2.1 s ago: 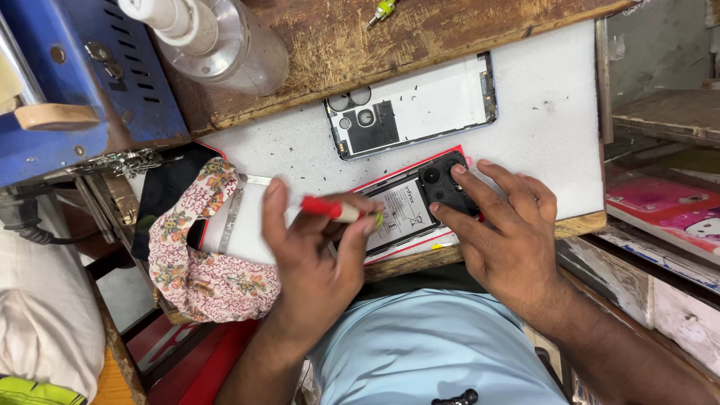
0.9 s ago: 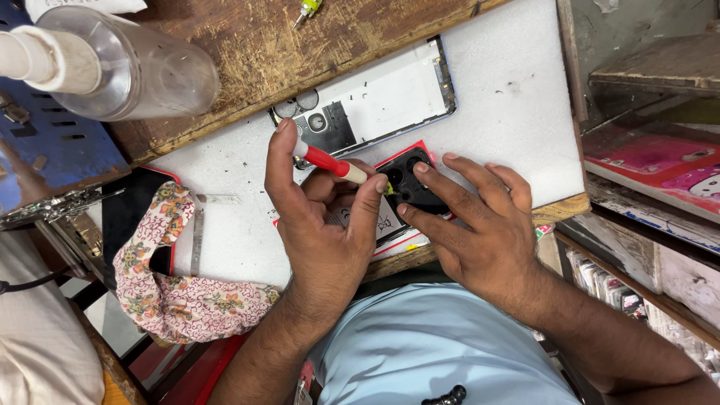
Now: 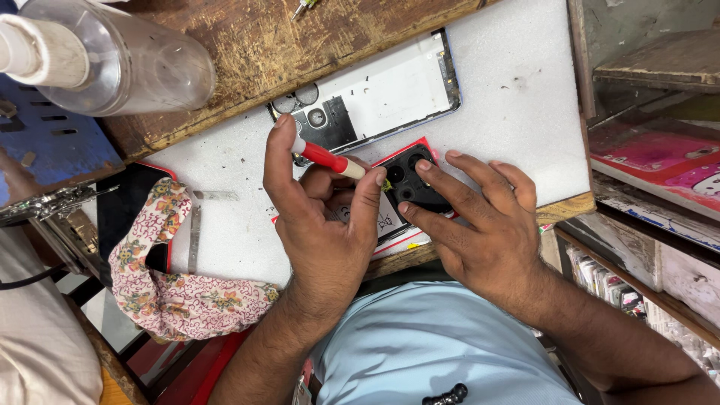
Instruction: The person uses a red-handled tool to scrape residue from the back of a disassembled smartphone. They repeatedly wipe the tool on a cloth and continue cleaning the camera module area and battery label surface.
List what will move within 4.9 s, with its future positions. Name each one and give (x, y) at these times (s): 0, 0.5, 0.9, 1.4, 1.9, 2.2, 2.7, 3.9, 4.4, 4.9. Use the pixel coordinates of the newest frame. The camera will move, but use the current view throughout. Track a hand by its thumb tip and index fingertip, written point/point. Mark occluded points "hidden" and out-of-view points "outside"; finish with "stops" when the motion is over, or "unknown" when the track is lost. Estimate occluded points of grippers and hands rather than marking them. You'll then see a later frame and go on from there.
red-handled screwdriver: (338, 164) (374, 197) (398, 224) (395, 215) (363, 205) (402, 226) (408, 230) (400, 217) (399, 206) (176, 218)
left hand: (376, 174)/(289, 121) (404, 190)/(376, 188) (430, 245)/(438, 242) (412, 240)/(417, 234) (394, 209)/(395, 200) (421, 257)/(434, 237) (405, 251)/(437, 244) (421, 254)/(436, 237) (408, 241)/(419, 223) (202, 209)/(110, 210)
right hand: (423, 225)/(404, 210) (427, 223)/(409, 210) (425, 224)/(411, 209) (423, 221)/(414, 211) (430, 221)/(413, 214) (429, 225)/(422, 216) (426, 223)/(419, 209) (432, 224)/(426, 210) (438, 224)/(427, 206) (426, 212)/(422, 192)

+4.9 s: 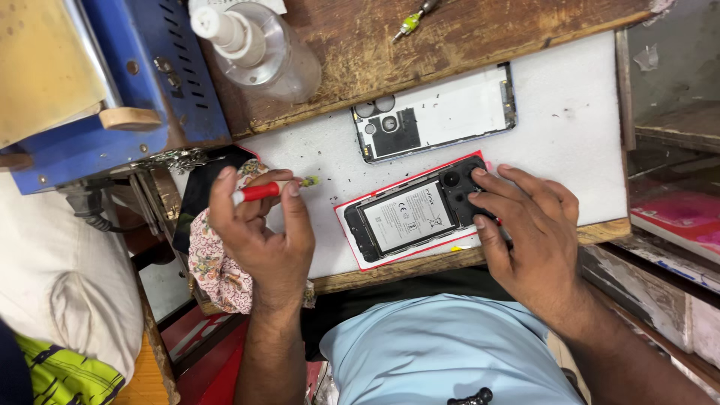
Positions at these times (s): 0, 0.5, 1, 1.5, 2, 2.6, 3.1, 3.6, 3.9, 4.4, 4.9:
red-handled screwdriver: (273, 189) (311, 211) (263, 199) (275, 189) (290, 179) (435, 223) (437, 220) (395, 210) (423, 218) (438, 216) (475, 265)
left hand: (290, 187)/(233, 171) (334, 213)/(269, 190) (283, 198)/(209, 184) (293, 185)/(233, 162) (305, 202)/(315, 171) (437, 244)/(446, 227) (449, 238)/(456, 219) (409, 220)/(396, 176) (439, 230)/(402, 188) (456, 223)/(429, 188) (489, 283)/(516, 284)
right hand: (478, 216)/(477, 198) (489, 217)/(486, 195) (478, 225)/(476, 210) (479, 222)/(477, 206) (480, 221)/(479, 206) (476, 224)/(474, 203) (475, 225)/(471, 206) (461, 232)/(471, 207) (470, 224)/(468, 208) (474, 222)/(472, 211) (480, 230)/(470, 207)

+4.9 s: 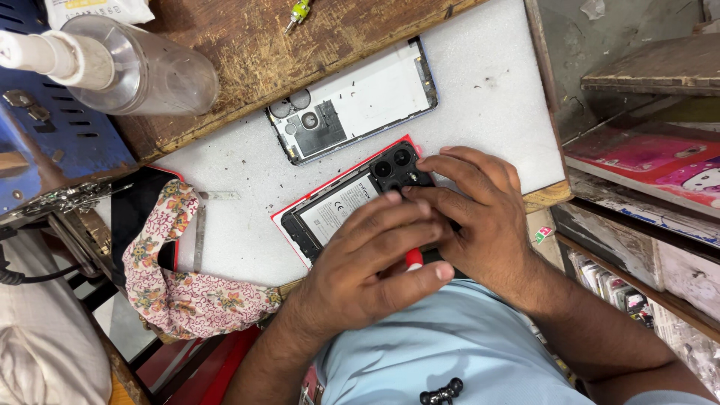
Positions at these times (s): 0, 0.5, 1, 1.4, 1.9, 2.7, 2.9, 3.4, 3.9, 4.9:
red-handled screwdriver: (414, 256) (412, 244) (410, 249) (427, 253) (416, 246) (409, 258) (410, 259) (286, 258) (73, 282) (65, 288)
left hand: (433, 271)/(451, 272) (412, 260)/(446, 266) (431, 274)/(460, 268) (436, 284)/(466, 282) (439, 288)/(468, 279) (441, 290)/(462, 284) (437, 289)/(467, 286) (299, 242)/(283, 246) (75, 255)/(55, 280) (53, 259)/(47, 287)
right hand: (428, 214)/(411, 192) (427, 213)/(410, 188) (420, 219)/(411, 191) (412, 221)/(411, 191) (410, 234)/(409, 194) (409, 230)/(413, 193) (408, 234)/(418, 197) (416, 211)/(409, 194) stops

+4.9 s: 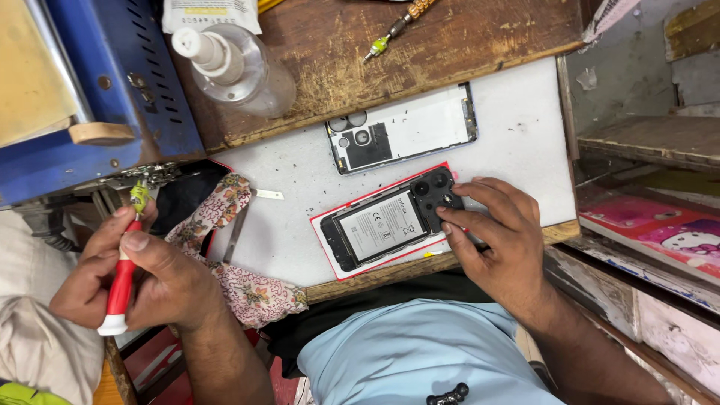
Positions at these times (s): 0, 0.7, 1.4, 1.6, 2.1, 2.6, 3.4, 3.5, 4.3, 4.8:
red-handled screwdriver: (125, 262) (131, 262) (193, 269) (263, 199) (270, 196) (381, 201) (360, 174) (360, 174) (384, 194) (420, 196)
left hand: (124, 232)/(105, 260) (133, 236)/(111, 257) (227, 244)/(141, 255) (288, 199)/(216, 174) (291, 195)/(226, 174) (398, 210)/(361, 167) (375, 179)/(332, 142) (375, 179)/(334, 144) (400, 191)/(389, 176) (430, 211)/(468, 189)

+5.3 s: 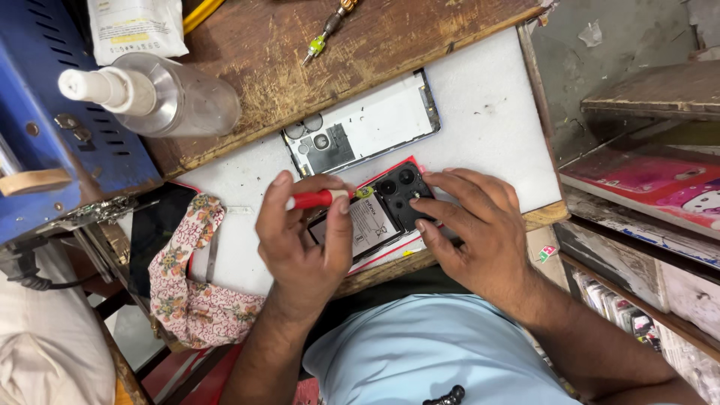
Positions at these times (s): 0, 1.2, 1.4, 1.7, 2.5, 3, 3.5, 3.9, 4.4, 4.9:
red-handled screwdriver: (328, 198) (387, 235) (398, 245) (397, 245) (354, 203) (358, 192) (357, 194) (368, 193) (382, 193) hidden
left hand: (342, 197)/(284, 168) (397, 237)/(369, 223) (406, 248)/(407, 246) (408, 246)/(403, 242) (369, 200)/(329, 196) (373, 192)/(342, 187) (372, 194)/(338, 187) (381, 197)/(372, 186) (385, 218)/(408, 199) (381, 192)/(390, 163)
right hand: (422, 224)/(419, 203) (423, 233)/(423, 221) (427, 232)/(423, 221) (426, 231)/(425, 222) (414, 239)/(420, 192) (413, 240)/(418, 199) stops

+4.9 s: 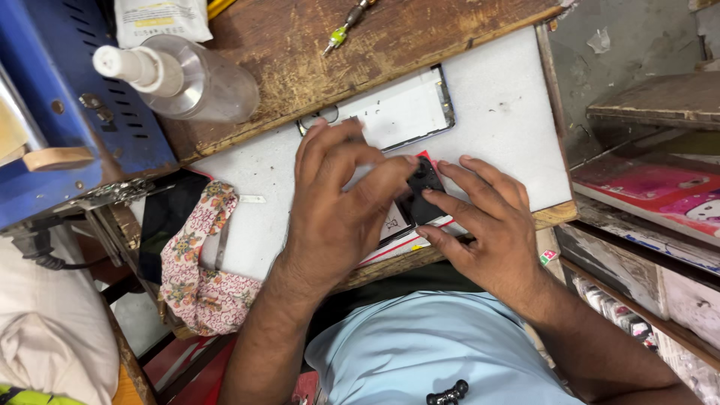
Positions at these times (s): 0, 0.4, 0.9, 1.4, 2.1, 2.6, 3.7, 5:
red-handled screwdriver: hidden hidden hidden hidden hidden hidden (363, 184) (401, 176)
left hand: (396, 187)/(408, 159) (395, 205)/(399, 172) (395, 188)/(401, 153) (390, 188)/(404, 160) (394, 194)/(413, 160) (394, 193)/(427, 164) (382, 196)/(327, 145) (419, 177)/(391, 159)
right hand: (422, 234)/(428, 196) (421, 235)/(428, 195) (421, 236)/(425, 198) (422, 235)/(425, 197) (422, 237)/(427, 199) (421, 236)/(426, 198) (439, 229)/(447, 199) (428, 228)/(439, 185)

